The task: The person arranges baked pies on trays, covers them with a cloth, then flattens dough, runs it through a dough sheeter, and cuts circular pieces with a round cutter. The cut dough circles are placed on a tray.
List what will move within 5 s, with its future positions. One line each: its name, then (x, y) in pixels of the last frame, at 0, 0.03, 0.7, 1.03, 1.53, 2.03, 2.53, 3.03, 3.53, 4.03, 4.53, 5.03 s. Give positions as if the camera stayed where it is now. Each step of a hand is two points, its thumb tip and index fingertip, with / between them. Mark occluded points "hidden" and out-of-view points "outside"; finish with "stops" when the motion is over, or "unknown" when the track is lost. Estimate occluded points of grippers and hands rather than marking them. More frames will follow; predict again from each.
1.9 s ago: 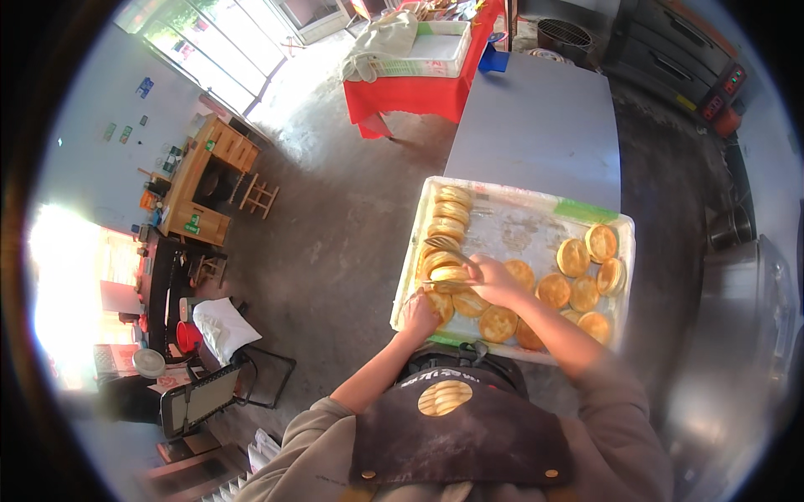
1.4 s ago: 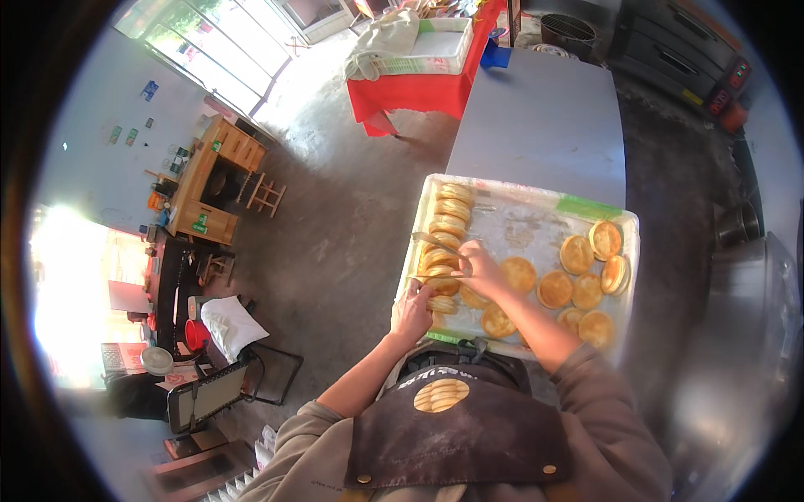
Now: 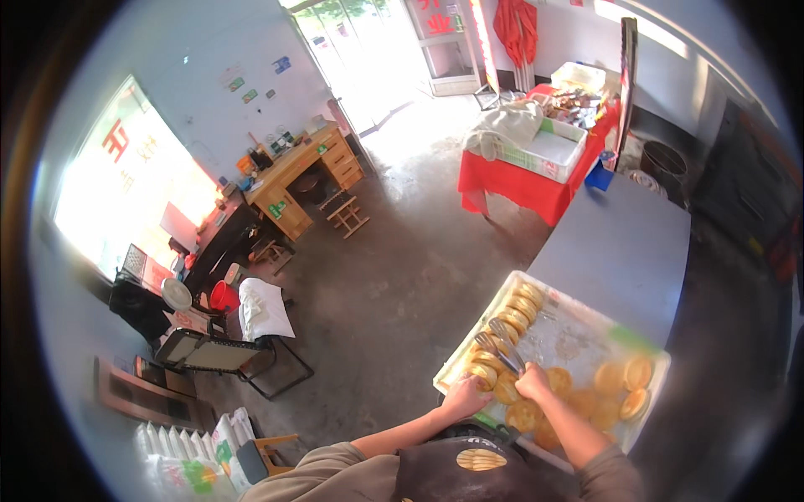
metal tongs: (501, 348) (503, 345) (536, 370) (482, 373) (511, 348) (514, 332) (586, 378) (586, 375) (580, 369) (568, 372) (569, 320) (627, 377)
round golden pie: (480, 375) (479, 373) (482, 377) (454, 389) (472, 387) (467, 388) stops
round golden pie: (506, 389) (506, 389) (514, 393) (475, 387) (476, 372) stops
round golden pie: (521, 415) (521, 415) (521, 415) (521, 415) (521, 415) (521, 415) (524, 416) (539, 390) (547, 387) (551, 383) (554, 315) (549, 314)
round golden pie: (557, 380) (557, 380) (557, 380) (557, 380) (557, 380) (557, 380) (557, 380) (557, 380) (552, 387) (547, 393) (550, 329) (541, 329)
left hand: (489, 398)/(480, 386) (491, 395)/(482, 383) (460, 389)/(465, 375) (453, 394)/(455, 384) (479, 397)/(462, 356) (470, 399)/(457, 359) (516, 420)/(513, 401) (527, 396)/(525, 393) (534, 389)/(525, 391) (528, 378)/(543, 372) (535, 331)/(550, 321) (526, 324)/(553, 314)
right hand: (517, 376)/(523, 373) (519, 375)/(525, 372) (530, 404)/(537, 394) (487, 393)/(494, 386) (480, 366)/(487, 366) (497, 364)/(510, 365) (599, 388)/(610, 393) (606, 375)/(610, 385) (599, 372)/(603, 366) (587, 373)/(595, 364) (576, 337)/(597, 321) (639, 389)/(652, 378)

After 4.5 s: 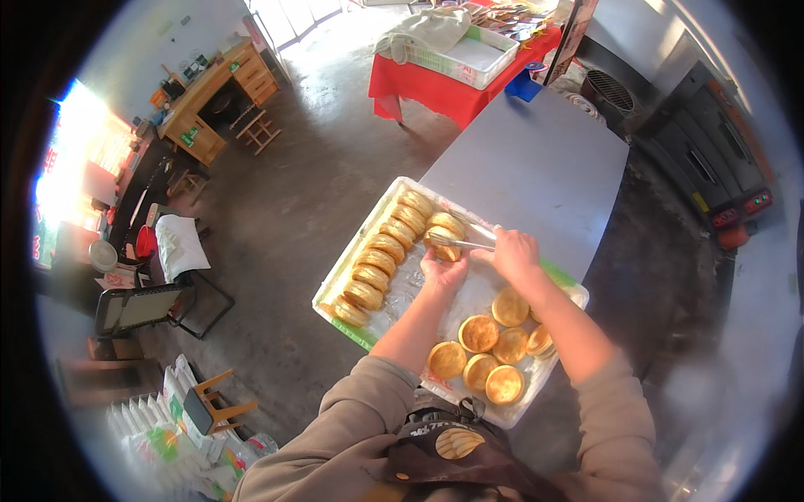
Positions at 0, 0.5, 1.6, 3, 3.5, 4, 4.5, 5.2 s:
metal tongs: (465, 235) (534, 306) (539, 283) (516, 284) (449, 260) (477, 293) (545, 301) (490, 296)
round golden pie: (479, 333) (479, 333) (503, 309) (426, 276) (415, 270) stops
round golden pie: (510, 305) (510, 305) hidden (431, 260) stops
round golden pie: (447, 360) (447, 360) (447, 360) (447, 360) (447, 360) (447, 360) (447, 359) (471, 372)
round golden pie: (540, 340) (540, 340) (540, 340) (540, 340) (540, 340) (540, 340) (540, 340) (509, 339)
left hand: (432, 244)/(450, 233) (421, 236)/(453, 225) (491, 308)/(488, 307) (415, 285)/(413, 269) (413, 270)/(401, 271) (414, 274)/(410, 279) (447, 350)/(438, 329) (460, 366)/(456, 350)
right hand: (471, 255)/(499, 238) (548, 323)/(566, 312) (559, 289)/(573, 301) (524, 306)/(526, 313) (438, 273)/(426, 286) (474, 308)/(460, 318) (552, 332)/(565, 324) (515, 332)/(520, 317)

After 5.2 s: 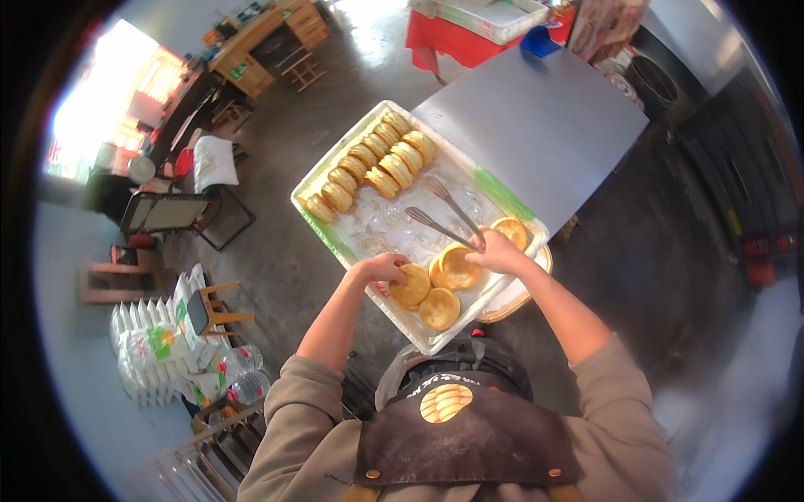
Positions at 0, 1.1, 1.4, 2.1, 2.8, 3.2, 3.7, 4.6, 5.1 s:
metal tongs: (448, 217) (405, 252) (365, 275) (353, 251) (438, 207) (469, 198) (493, 192) (544, 205) (574, 236)
round golden pie: (442, 272) (385, 259) (348, 242) (353, 202) (353, 222) (343, 223) (344, 228) hidden hidden
round golden pie: (408, 284) (369, 195) (373, 201) (372, 197) (371, 193) (371, 193) (371, 193) hidden hidden
round golden pie: (407, 296) (364, 208) (364, 209) (364, 206) (363, 203) (363, 203) (363, 203) hidden hidden
round golden pie: (438, 309) (438, 309) (438, 309) (438, 309) (438, 309) (438, 309) (438, 309) (504, 238) (497, 235)
round golden pie: (460, 265) (391, 251) (355, 238) (377, 197) (359, 213) (352, 214) (352, 217) hidden hidden
left hand: (408, 282)/(412, 269) (362, 208)/(367, 182) (359, 217)/(359, 195) (335, 218)/(338, 217) (366, 231)/(341, 219) (358, 228)/(335, 213) (412, 277)/(397, 261) (503, 243)/(492, 234) (496, 240)/(485, 218)
right hand: (468, 260)/(478, 248) (407, 255)/(410, 245) (376, 250)/(371, 248) (350, 216)/(362, 220) (395, 191)/(389, 212) (424, 233)/(434, 228) (523, 216)/(513, 200) (558, 239)/(560, 228) (580, 272)/(578, 269)

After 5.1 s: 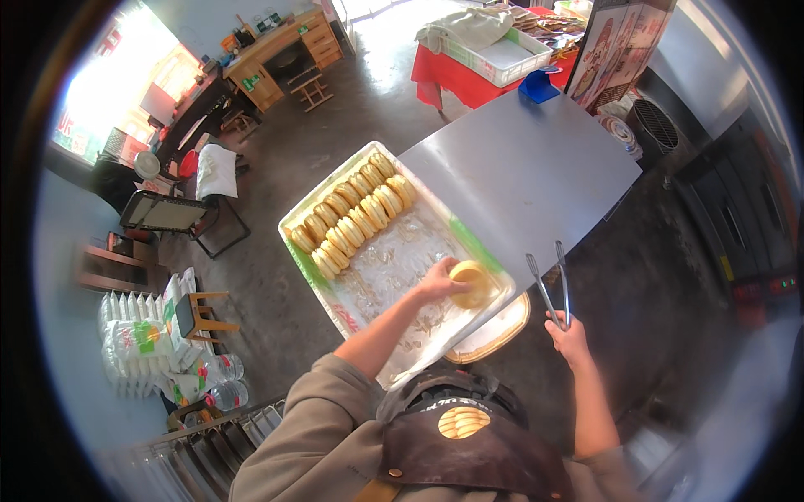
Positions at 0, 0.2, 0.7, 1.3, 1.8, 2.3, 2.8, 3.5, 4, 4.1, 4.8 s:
metal tongs: (550, 286) (560, 306) (552, 338) (546, 348) (542, 346) (550, 350) (486, 320) (422, 281) stops
wicker basket with paper liner: (492, 330) (492, 330) (492, 330) (492, 330) (492, 330) (492, 330) (492, 330) (500, 320) (474, 318) (480, 321) (632, 372)
round golden pie: (469, 282) (433, 249) (413, 228) (412, 228) (418, 223) (410, 229) (407, 220) stops
round golden pie: (474, 294) (442, 236) (428, 223) (427, 221) (431, 217) (425, 218) (424, 211) stops
left hand: (467, 287)/(461, 264) (432, 253)/(438, 224) (412, 227)/(431, 210) (441, 240)/(402, 227) (448, 239)/(414, 214) (436, 239)/(394, 225) (412, 273)/(398, 265) (458, 382)/(454, 383) (432, 371)/(428, 368) (437, 379)/(433, 375) (546, 421)/(543, 411)
right hand: (547, 325)/(548, 320) (550, 340)/(552, 335) (536, 371)/(540, 367) (523, 376)/(529, 373) (519, 374)/(526, 370) (521, 375)/(529, 371) (497, 358)/(504, 339) (533, 319)/(539, 314) (524, 328)/(523, 320) (533, 342)/(532, 332) (653, 453)/(657, 443)

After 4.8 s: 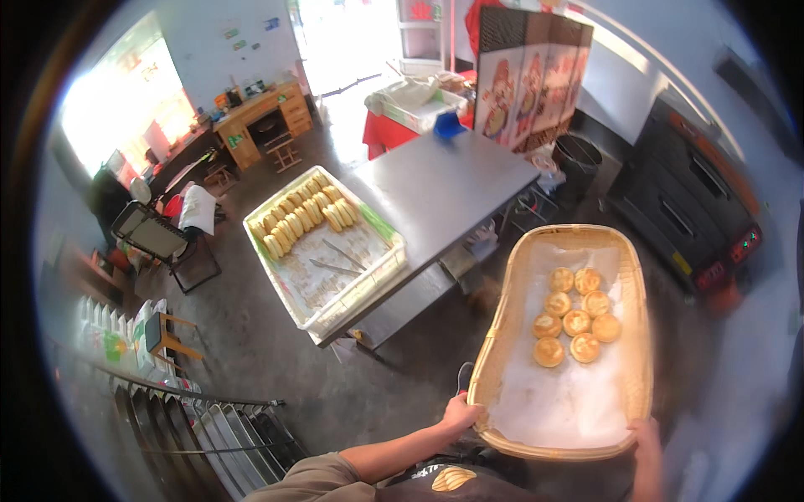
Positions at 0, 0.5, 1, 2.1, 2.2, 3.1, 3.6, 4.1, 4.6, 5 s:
metal tongs: (339, 260) (339, 260) (342, 259) (444, 178) (468, 199) (428, 207) (434, 213) (423, 210) (368, 208) (342, 233)
wicker basket with paper liner: (565, 339) (501, 192) (443, 195) (441, 183) stops
round golden pie: (549, 351) (549, 351) (549, 351) (549, 351) (549, 351) (411, 203) (412, 204) (411, 200) (346, 196) (329, 228)
round golden pie: (548, 326) (548, 326) (548, 326) (548, 326) (548, 326) (548, 326) (548, 326) (409, 214) (345, 216) (327, 240)
left hand: (481, 408)/(478, 401) (464, 295)/(455, 293) (368, 265)/(358, 273) (431, 210)/(427, 205) (440, 222)/(432, 212) (442, 241)/(437, 234) (443, 241)/(437, 235) (331, 247)/(312, 255) (319, 244)/(341, 235) (320, 252)/(337, 254)
right hand: (629, 427)/(631, 417) (608, 241)/(599, 232) (534, 194)/(531, 187) (452, 197)/(455, 217) (468, 205)/(475, 226) (436, 211)/(444, 225) (445, 217)/(454, 236) (435, 215)/(440, 233) (387, 217)/(397, 220) (353, 246)/(372, 235)

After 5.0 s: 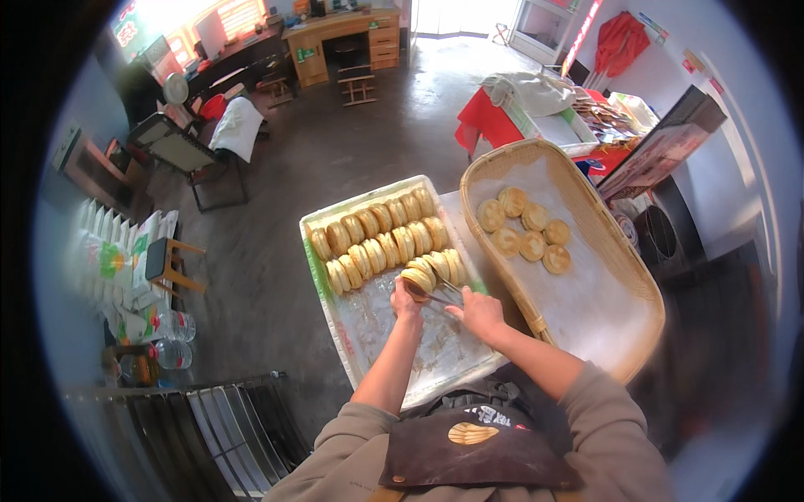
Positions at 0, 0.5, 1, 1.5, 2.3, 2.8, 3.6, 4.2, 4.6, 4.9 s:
metal tongs: (440, 290) (539, 280) (499, 259) (525, 262) (543, 306) (536, 277) (421, 312) (575, 306) (560, 277) (560, 252)
round golden pie: (415, 282) (406, 279) (397, 278) (405, 275) (405, 278) (405, 278) (405, 278) hidden hidden hidden
round golden pie: (505, 242) (505, 242) (506, 238) (522, 240) (528, 266) (523, 264) (389, 289) (382, 290) (370, 294) (366, 294)
round golden pie: (531, 246) (531, 246) (531, 246) (531, 246) (531, 246) (528, 270) (379, 301) (369, 293) (358, 297) (353, 298)
round golden pie: (557, 259) (557, 259) (557, 259) (557, 259) (557, 259) (557, 259) (557, 259) (557, 259) (568, 257) (569, 234)
left hand: (393, 275)/(408, 276) (377, 273)/(377, 278) (364, 278)/(365, 286) (382, 283)/(375, 276) (370, 295)/(361, 291) (371, 306)/(365, 304) (354, 293)/(376, 279) (371, 284)/(389, 281) (350, 299)/(386, 292) (351, 326)/(388, 319)
right hand: (447, 309)/(470, 299) (545, 287)/(545, 303) (505, 275)/(496, 285) (532, 279)/(523, 292) (552, 316)/(548, 333) (546, 291)/(545, 309) (441, 337)/(460, 312) (583, 309)/(569, 325) (560, 291)/(551, 303) (562, 274)/(554, 283)

